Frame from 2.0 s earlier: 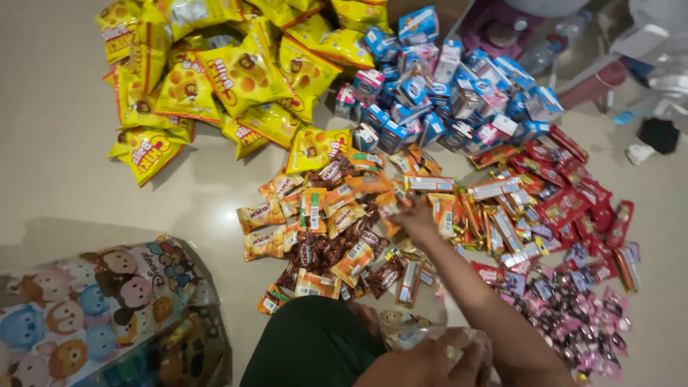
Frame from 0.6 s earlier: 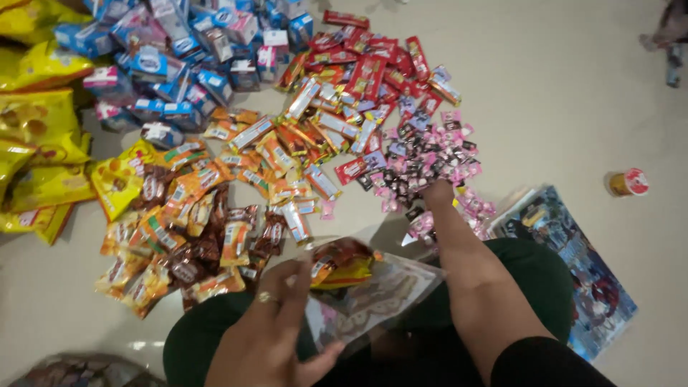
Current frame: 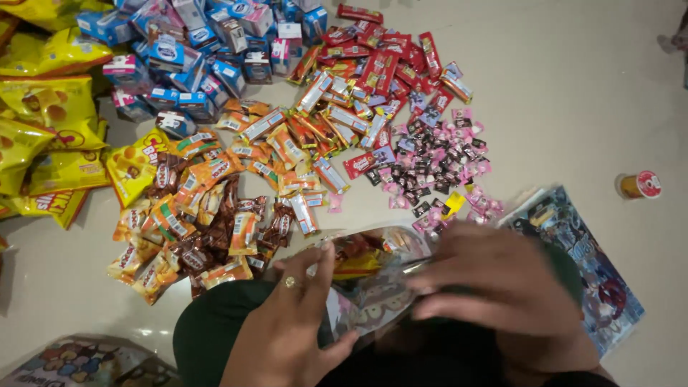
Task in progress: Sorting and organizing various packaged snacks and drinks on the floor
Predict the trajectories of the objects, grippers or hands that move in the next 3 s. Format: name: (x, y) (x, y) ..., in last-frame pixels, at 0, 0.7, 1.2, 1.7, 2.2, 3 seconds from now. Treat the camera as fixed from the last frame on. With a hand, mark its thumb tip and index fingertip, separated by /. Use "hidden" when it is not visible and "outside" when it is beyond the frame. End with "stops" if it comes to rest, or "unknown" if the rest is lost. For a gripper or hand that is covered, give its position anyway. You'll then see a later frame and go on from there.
clear cartoon-print goodie bag: (365, 277) (356, 284) (356, 277) (386, 276) (386, 280) (374, 254)
small pink wrapped candy: hidden hidden hidden (444, 162) (445, 258) hidden
left hand: (352, 339)/(330, 244) (327, 332)/(298, 244) (332, 332)/(304, 242) (358, 329)/(331, 244) (362, 330)/(336, 245) (328, 315)/(307, 191)
right hand: (423, 303)/(414, 271) (419, 230)/(422, 218) (401, 208)/(409, 197) (436, 158)/(431, 165) (457, 279)/(438, 236) (424, 250)/(412, 225)

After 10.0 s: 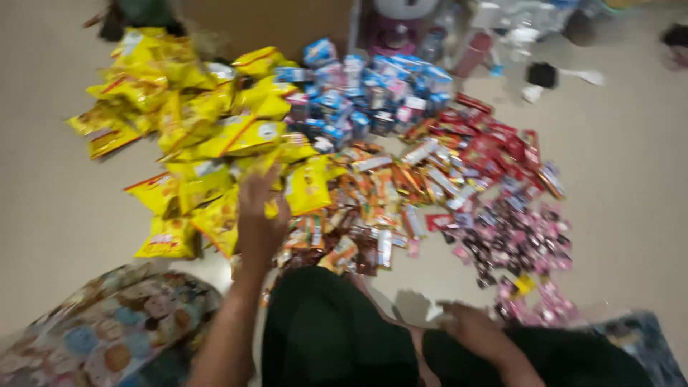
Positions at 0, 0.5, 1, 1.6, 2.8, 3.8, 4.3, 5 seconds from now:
blue Spider-Man goodie bag: (629, 335) (629, 335) outside outside (486, 314) (448, 285) (427, 270) (399, 250)
blue chocolate milk carton: hidden hidden hidden hidden hidden hidden (378, 103) (472, 181)
left hand: (278, 200)/(275, 166) (311, 282)/(309, 254) (362, 311)/(363, 312) (366, 317)/(371, 312) (436, 324)/(420, 284) (429, 319)/(412, 323) unknown
right hand: (444, 322)/(438, 307) outside outside outside (478, 348)/(487, 359) (477, 235)/(468, 237) (370, 110)/(380, 98) (473, 203)/(461, 187)

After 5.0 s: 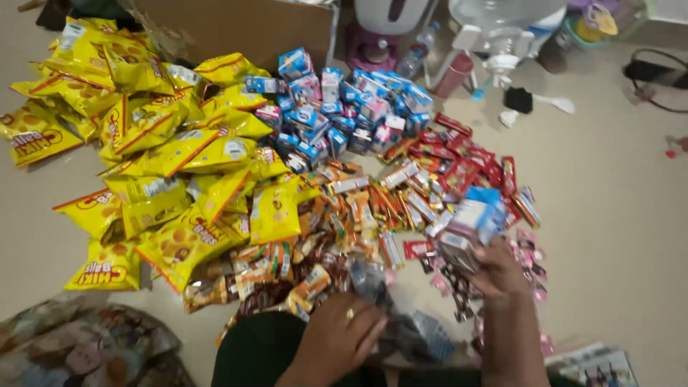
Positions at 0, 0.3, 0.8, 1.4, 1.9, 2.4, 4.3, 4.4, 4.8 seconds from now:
blue Spider-Man goodie bag: (400, 317) (437, 380) outside outside (418, 379) (426, 368) hidden (367, 337) outside
blue chocolate milk carton: (471, 226) (529, 347) outside outside (439, 380) hidden hidden hidden hidden
yellow Chiki Balls snack bag: (275, 211) (275, 211) (275, 211) (275, 211) (275, 211) (275, 211) (302, 196) (330, 197) (595, 305)
left hand: (386, 323)/(380, 318) (414, 372)/(409, 371) outside outside outside outside unknown
right hand: (473, 251)/(459, 231) (528, 373)/(532, 310) outside outside outside/(453, 374) (448, 376)/(448, 350) (299, 187)/(307, 179) (337, 183)/(338, 179) (678, 375)/(668, 342)

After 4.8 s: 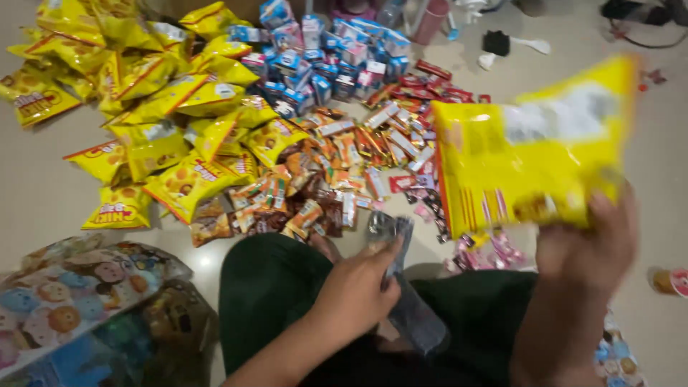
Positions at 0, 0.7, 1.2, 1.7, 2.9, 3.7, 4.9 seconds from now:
blue Spider-Man goodie bag: (406, 285) (452, 246) (445, 264) (448, 271) (463, 256) (441, 261) (445, 278)
yellow Chiki Balls snack bag: (532, 156) (572, 286) (503, 289) (443, 264) (440, 246) (434, 246) hidden
small pink wrapped candy: hidden hidden hidden hidden hidden (459, 249) (479, 266)
left hand: (390, 280)/(401, 235) (453, 286)/(449, 215) (445, 283)/(437, 209) (439, 276)/(431, 211) (409, 237)/(425, 225) (406, 262)/(428, 222) (427, 274)/(453, 214)
right hand: (594, 200)/(590, 183) (582, 337)/(599, 337) (529, 329)/(539, 328) (473, 274)/(469, 263) (498, 246)/(474, 229) (450, 252)/(464, 252) (481, 280)/(467, 268)

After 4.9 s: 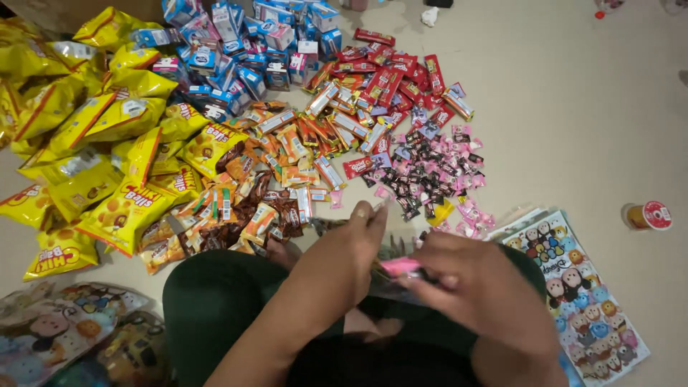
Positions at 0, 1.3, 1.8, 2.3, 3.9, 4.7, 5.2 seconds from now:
blue Spider-Man goodie bag: (385, 274) (388, 285) (385, 286) (394, 282) (352, 225) (394, 283) (357, 231)
small dark wrapped candy: hidden (405, 182) (418, 118) hidden hidden hidden hidden
left hand: (368, 273)/(385, 204) (354, 278)/(378, 222) (349, 265)/(367, 209) (360, 262)/(379, 193) (377, 214)/(353, 271) (364, 276)/(379, 210) (365, 276)/(394, 220)
right hand: (402, 280)/(388, 269) (403, 188)/(402, 181) (411, 128)/(417, 125) (415, 282)/(415, 244) (459, 135)/(452, 125) (416, 306)/(425, 247) (373, 151)/(375, 143)

